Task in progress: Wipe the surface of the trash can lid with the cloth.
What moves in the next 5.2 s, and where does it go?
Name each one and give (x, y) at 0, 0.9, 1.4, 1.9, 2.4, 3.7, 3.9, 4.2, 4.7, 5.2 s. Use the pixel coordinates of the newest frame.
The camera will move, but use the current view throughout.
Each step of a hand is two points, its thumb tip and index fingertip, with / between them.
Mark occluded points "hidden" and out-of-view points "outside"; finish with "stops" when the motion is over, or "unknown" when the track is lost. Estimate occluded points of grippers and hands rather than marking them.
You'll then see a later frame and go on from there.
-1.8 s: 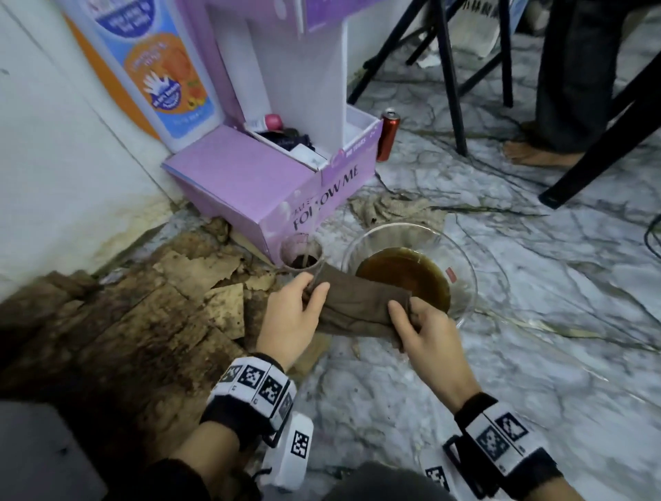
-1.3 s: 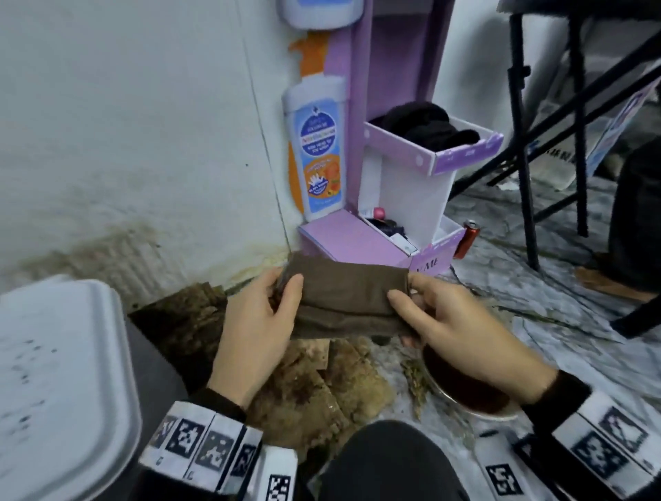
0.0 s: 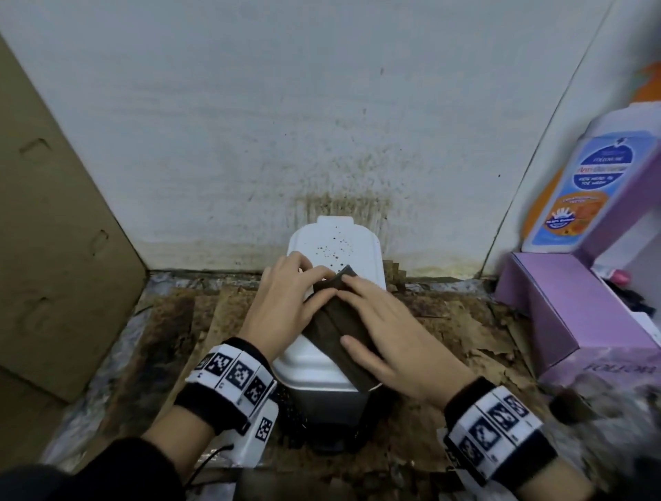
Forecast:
dark brown folded cloth: (337, 331) (343, 272) (343, 313) (346, 245) (347, 306) (342, 321) (344, 271) (340, 240) (342, 318) (348, 259)
left hand: (333, 289)/(334, 278) (333, 367)/(286, 274) stops
right hand: (346, 339)/(341, 296) (349, 276)/(363, 245) (348, 318)/(370, 276) (348, 244)/(354, 217) (354, 316)/(359, 273) (354, 332)/(359, 290) (352, 271)/(360, 242) (348, 237)/(354, 214) (354, 325)/(356, 281) (352, 263)/(359, 234)

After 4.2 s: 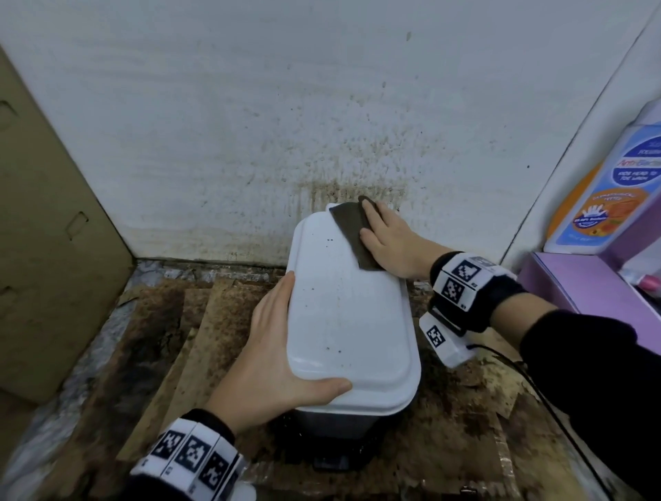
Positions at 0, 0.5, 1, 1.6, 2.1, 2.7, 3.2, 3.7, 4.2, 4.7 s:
dark brown folded cloth: (356, 233) (366, 335) (368, 256) (367, 328) (360, 254) (363, 286) (357, 271) (340, 235) (343, 253) (350, 254)
left hand: (349, 387)/(295, 269) (352, 393)/(297, 272) (351, 388)/(295, 271) (350, 391)/(297, 274) (349, 389)/(292, 271) (350, 392)/(295, 272) (350, 395)/(290, 269) (341, 392)/(288, 269) (325, 347)/(293, 269) (389, 253)/(361, 215)
right hand: (363, 230)/(370, 204) (376, 339)/(378, 285) (369, 260)/(376, 227) (375, 332)/(377, 279) (363, 254)/(369, 219) (368, 289)/(374, 244) (363, 270)/(370, 231) (341, 231)/(347, 202) (384, 227)/(367, 203) (400, 266)/(394, 242)

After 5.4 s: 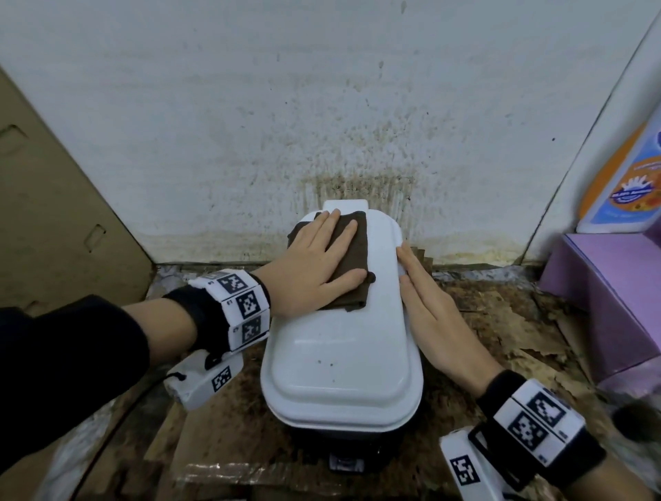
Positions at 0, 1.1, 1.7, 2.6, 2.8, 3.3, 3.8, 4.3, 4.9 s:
dark brown folded cloth: (337, 260) (334, 276) (328, 311) (333, 253) (332, 258) (329, 341) (327, 288) (330, 310) (368, 345)
left hand: (364, 273)/(352, 222) (358, 289)/(345, 235) (352, 327)/(338, 263) (355, 262)/(340, 214) (354, 266)/(338, 220) (355, 361)/(335, 281) (354, 302)/(341, 241) (353, 325)/(338, 260) (424, 367)/(397, 291)
right hand: (397, 272)/(397, 237) (391, 278)/(403, 243) (398, 277)/(401, 245) (396, 275)/(405, 241) (389, 282)/(404, 245) (382, 286)/(402, 245) (382, 284)/(403, 245) (392, 281)/(404, 246) (442, 262)/(408, 245)

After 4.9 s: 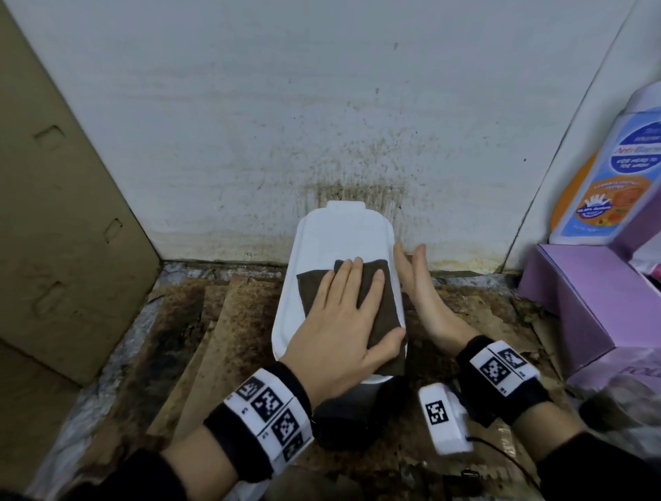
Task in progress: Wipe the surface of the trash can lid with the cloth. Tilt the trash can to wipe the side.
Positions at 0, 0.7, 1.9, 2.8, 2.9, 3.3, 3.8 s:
dark brown folded cloth: (356, 310) (335, 310) (319, 295) (343, 347) (327, 335) (296, 323) (341, 354)
gray trash can with white lid: (342, 315) (342, 315) (288, 306) (273, 306) stops
left hand: (400, 326)/(381, 270) (314, 275)/(328, 249) (297, 274)/(286, 243) (266, 286)/(248, 244) (267, 286)/(249, 243) (263, 287)/(244, 245) (256, 286)/(239, 246)
right hand: (417, 243)/(393, 236) (344, 296)/(350, 256) (325, 299)/(330, 273) (344, 353)/(354, 332) (328, 341)/(339, 316) (304, 330)/(310, 300) (343, 359)/(354, 339)

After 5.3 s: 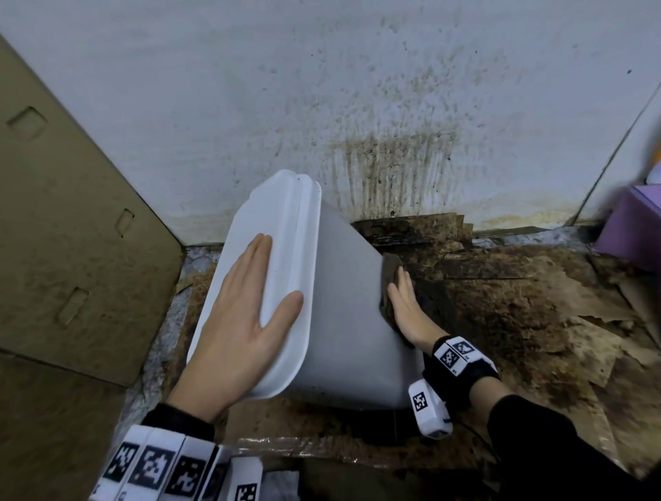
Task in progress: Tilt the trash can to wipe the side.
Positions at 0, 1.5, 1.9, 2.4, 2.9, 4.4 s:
dark brown folded cloth: (390, 284) (348, 257) (360, 260) (357, 253) (392, 294) (336, 301)
left hand: (296, 294)/(266, 231) (305, 290)/(276, 227) (303, 290)/(272, 229) (316, 291)/(284, 228) (312, 292)/(281, 230) (282, 279)/(283, 234)
right hand: (388, 285)/(399, 268) (346, 250)/(360, 224) (362, 265)/(370, 236) (354, 249)/(366, 220) (391, 297)/(400, 274) (346, 310)/(343, 269)

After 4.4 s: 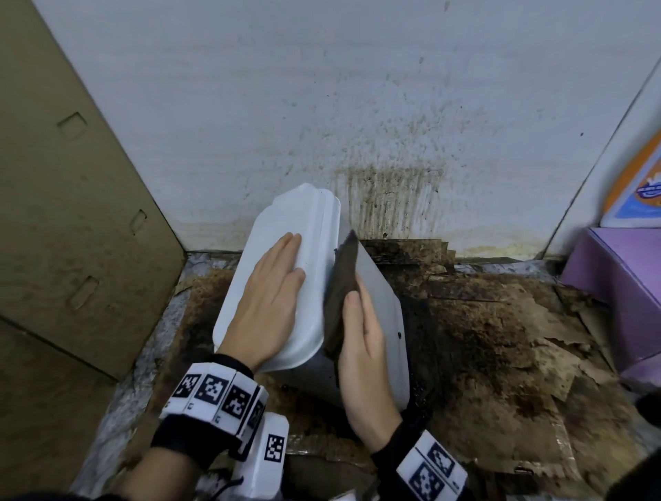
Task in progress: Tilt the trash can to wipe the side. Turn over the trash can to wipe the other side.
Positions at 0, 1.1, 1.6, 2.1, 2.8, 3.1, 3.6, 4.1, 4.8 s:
dark brown folded cloth: (341, 289) (325, 278) (369, 249) (445, 257) (450, 272) (424, 287) (452, 251) (458, 267) (455, 291)
gray trash can with white lid: (315, 300) (316, 296) (332, 295) (389, 305) (392, 307) (389, 306) (394, 305) (397, 308) (392, 313)
left hand: (297, 270)/(298, 235) (300, 269)/(306, 234) (358, 278)/(356, 255) (347, 246)/(343, 219) (372, 266)/(344, 256) (372, 267)/(346, 256) (370, 267)/(346, 255) (370, 271)/(346, 258) (370, 261)/(358, 244)
right hand: (349, 296)/(347, 265) (326, 290)/(342, 252) (378, 256)/(392, 227) (429, 262)/(441, 231) (464, 281)/(455, 250) (421, 317)/(409, 274) (457, 255)/(456, 230) (439, 267)/(456, 240) (432, 289)/(473, 266)

